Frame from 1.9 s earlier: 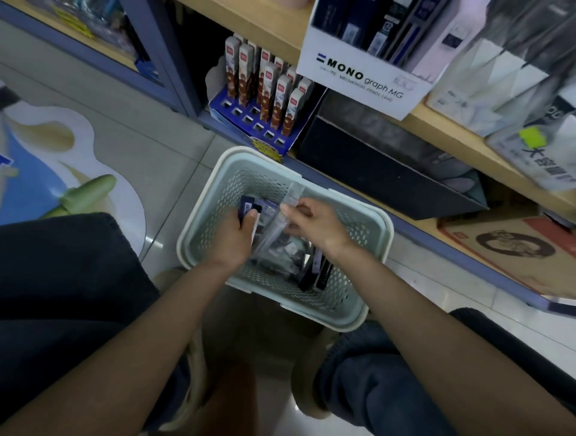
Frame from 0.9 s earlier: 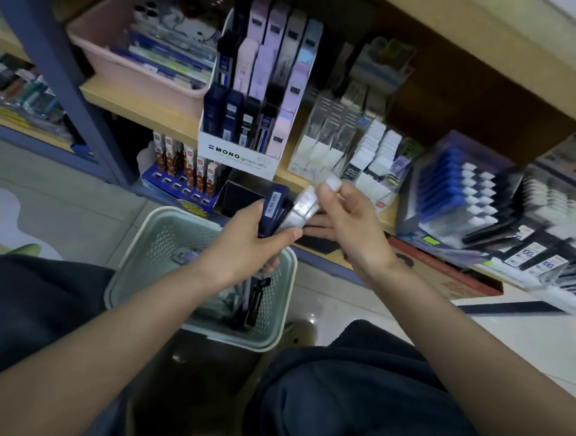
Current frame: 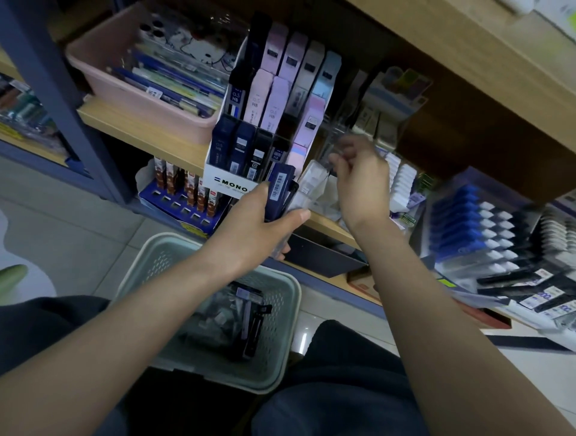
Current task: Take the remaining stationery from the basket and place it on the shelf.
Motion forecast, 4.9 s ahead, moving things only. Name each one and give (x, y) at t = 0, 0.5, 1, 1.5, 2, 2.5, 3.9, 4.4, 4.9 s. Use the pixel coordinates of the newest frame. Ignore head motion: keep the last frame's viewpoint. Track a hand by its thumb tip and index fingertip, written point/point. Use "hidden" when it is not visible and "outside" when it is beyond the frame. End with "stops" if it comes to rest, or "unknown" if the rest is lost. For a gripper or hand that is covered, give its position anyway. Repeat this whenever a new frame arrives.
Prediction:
navy pencil lead case: (278, 191) (274, 192) (267, 186) (268, 185) (269, 184) (265, 182) (285, 188) (270, 171) (238, 160)
black lead case with blue and white stripes: (291, 194) (284, 196) (279, 188) (280, 187) (281, 186) hidden (298, 195) (298, 190) (302, 134)
clear lead case 2: (305, 190) (297, 194) (352, 150) (336, 153) hidden hidden hidden hidden hidden
clear lead case 3: hidden hidden (285, 195) (287, 195) (289, 194) (335, 159) hidden hidden hidden
left hand: (307, 206)/(300, 201) (300, 207)/(295, 202) (288, 196)/(287, 193) (289, 196)/(292, 187) (291, 196)/(294, 187) (286, 191)/(291, 188) (306, 202)/(315, 194) (295, 184)/(295, 174) (256, 156)/(235, 156)
right hand: (337, 151)/(338, 140) (310, 157)/(300, 176) (374, 140)/(370, 134) (345, 151)/(338, 139) (313, 142)/(307, 172) (366, 151)/(357, 144) (304, 177)/(292, 179) (304, 188)/(305, 183) (326, 127)/(318, 112)

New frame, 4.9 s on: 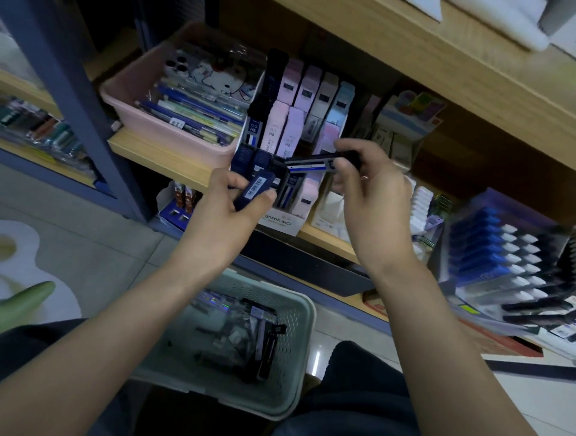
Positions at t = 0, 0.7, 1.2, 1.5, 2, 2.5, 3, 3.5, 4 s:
navy pencil lead case: (255, 189) (261, 187) (265, 201) (279, 184) (286, 205) (267, 176) (262, 179) (261, 175) (265, 171)
black lead case with blue and white stripes: (317, 163) (292, 186) hidden hidden hidden hidden hidden hidden (294, 188)
left hand: (272, 185)/(253, 185) (251, 179)/(259, 197) (274, 205)/(270, 169) (276, 180)/(263, 154) (300, 196)/(292, 175) (238, 176)/(254, 157) (234, 176)/(250, 155) (231, 182)/(250, 151) (178, 268)/(185, 252)
right hand: (340, 157)/(332, 142) (297, 179)/(302, 153) (282, 181)/(276, 183) (299, 198)/(301, 194) (290, 201)/(288, 177) (275, 161)/(273, 146) (262, 171)/(262, 162) (266, 174)/(263, 160) (234, 297)/(225, 282)

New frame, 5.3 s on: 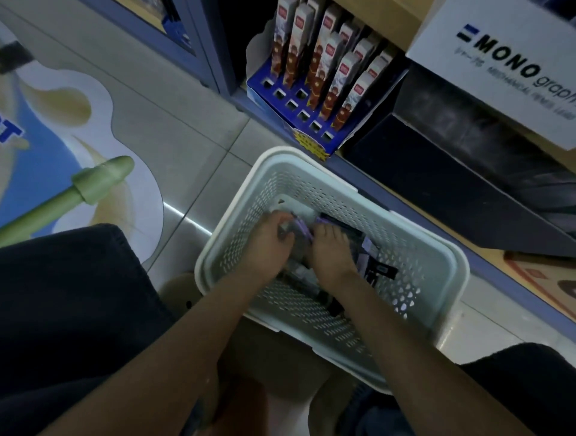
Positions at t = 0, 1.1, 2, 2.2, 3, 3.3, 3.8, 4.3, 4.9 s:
purple printed lead case 1: (302, 227) (328, 218) (268, 218) (268, 218) (275, 252) (314, 254) hidden hidden outside
purple printed lead case 2: hidden (305, 211) (278, 204) (277, 205) (284, 240) (331, 239) hidden hidden hidden
clear lead case 4: hidden hidden hidden (292, 274) (329, 234) (409, 220) hidden outside outside
clear lead case 5: hidden hidden hidden hidden (300, 272) (335, 296) hidden hidden outside
left hand: (286, 231)/(290, 217) (319, 199)/(319, 209) (280, 218)/(284, 218) (279, 216)/(283, 219) (303, 256)/(305, 256) (348, 256)/(356, 271) unknown
right hand: (316, 245)/(315, 228) (327, 228)/(317, 222) (285, 280)/(289, 259) (287, 281)/(290, 268) (302, 234)/(304, 239) (393, 212)/(369, 232) unknown

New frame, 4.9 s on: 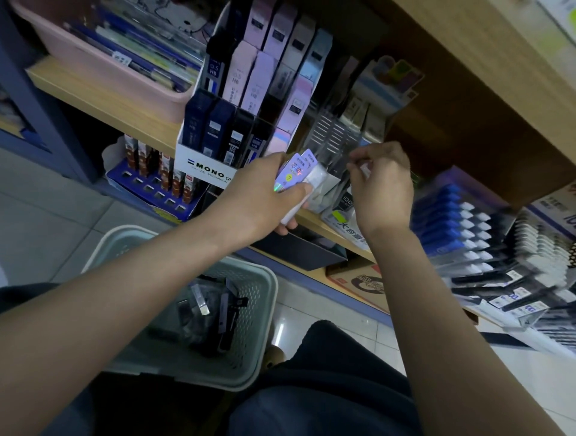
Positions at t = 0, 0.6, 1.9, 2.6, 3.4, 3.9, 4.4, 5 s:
purple printed lead case 1: (290, 173) (273, 152) (296, 178) (321, 141) (412, 169) (430, 199) (395, 208) hidden
purple printed lead case 2: (303, 166) (285, 148) (304, 183) (266, 163) (310, 190) (330, 209) (334, 216) (342, 216)
clear lead case 5: (306, 189) (333, 154) hidden hidden hidden hidden hidden hidden
left hand: (309, 177)/(311, 170) (296, 157)/(294, 164) (318, 187)/(325, 191) (300, 138)/(316, 148) (337, 187)/(343, 191) (347, 198)/(345, 198) (355, 203)/(357, 201) (362, 215)/(373, 222)
right hand: (354, 161)/(351, 155) (361, 140)/(362, 137) (311, 163)/(301, 164) (350, 144)/(349, 140) (431, 187)/(424, 189) (457, 190)/(450, 184) (405, 206)/(395, 200) (394, 200)/(389, 199)

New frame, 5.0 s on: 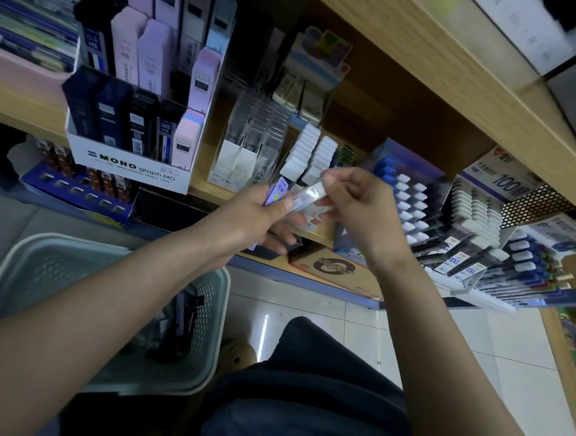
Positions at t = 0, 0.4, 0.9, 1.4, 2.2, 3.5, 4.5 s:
pale green plastic basket: (113, 315) (113, 315) (113, 315) (113, 315) (113, 315) (113, 315) (142, 301)
purple printed lead case 2: (272, 200) (257, 174) (245, 172) (258, 199) (332, 200) (326, 190) hidden
clear lead case 6: (306, 197) (300, 158) (271, 166) hidden hidden hidden hidden
left hand: (292, 196)/(305, 202) (254, 182)/(254, 183) (244, 169)/(248, 167) (256, 186)/(272, 179) (287, 230)/(307, 210) (250, 248)/(276, 228) (58, 267)/(67, 244)
right hand: (323, 177)/(318, 176) (324, 155)/(324, 148) (269, 159)/(266, 148) (259, 178)/(253, 181) (343, 183)/(349, 182) (338, 190)/(340, 177) (149, 322)/(169, 290)

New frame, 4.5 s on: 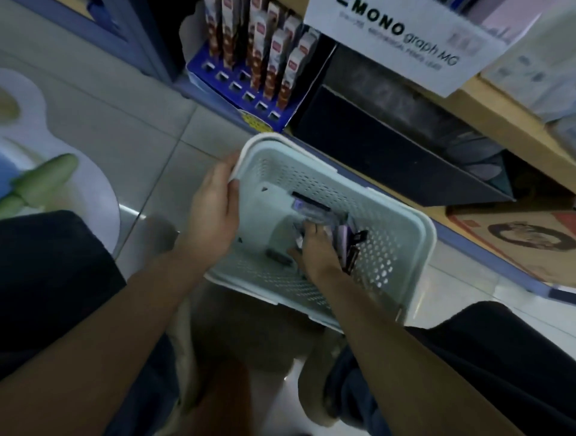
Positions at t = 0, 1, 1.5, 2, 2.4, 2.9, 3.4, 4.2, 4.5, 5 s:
pale green plastic basket: (317, 236) (324, 248) stops
clear lead case 7: hidden (354, 220) (447, 246) (454, 242) (425, 237) (450, 249) outside outside outside hidden
white-capped lead case marked 100: hidden (328, 248) (431, 235) (437, 235) (406, 238) (409, 274) (485, 277) outside outside outside
lavender lead case: (342, 241) (342, 241) (342, 241) (345, 234) (353, 231) (383, 245) (436, 250) outside outside outside
left hand: (237, 178)/(239, 152) (294, 230)/(304, 216) (337, 238)/(329, 225) (352, 235)/(337, 239) (351, 240)/(358, 238) (398, 248)/(407, 255) (467, 262)/(462, 274) outside outside outside
right hand: (289, 246)/(308, 217) (332, 225)/(339, 227) (418, 243)/(422, 244) (422, 241)/(434, 238) (400, 246)/(400, 237) (421, 262)/(415, 256) (535, 269)/(533, 280) outside outside outside

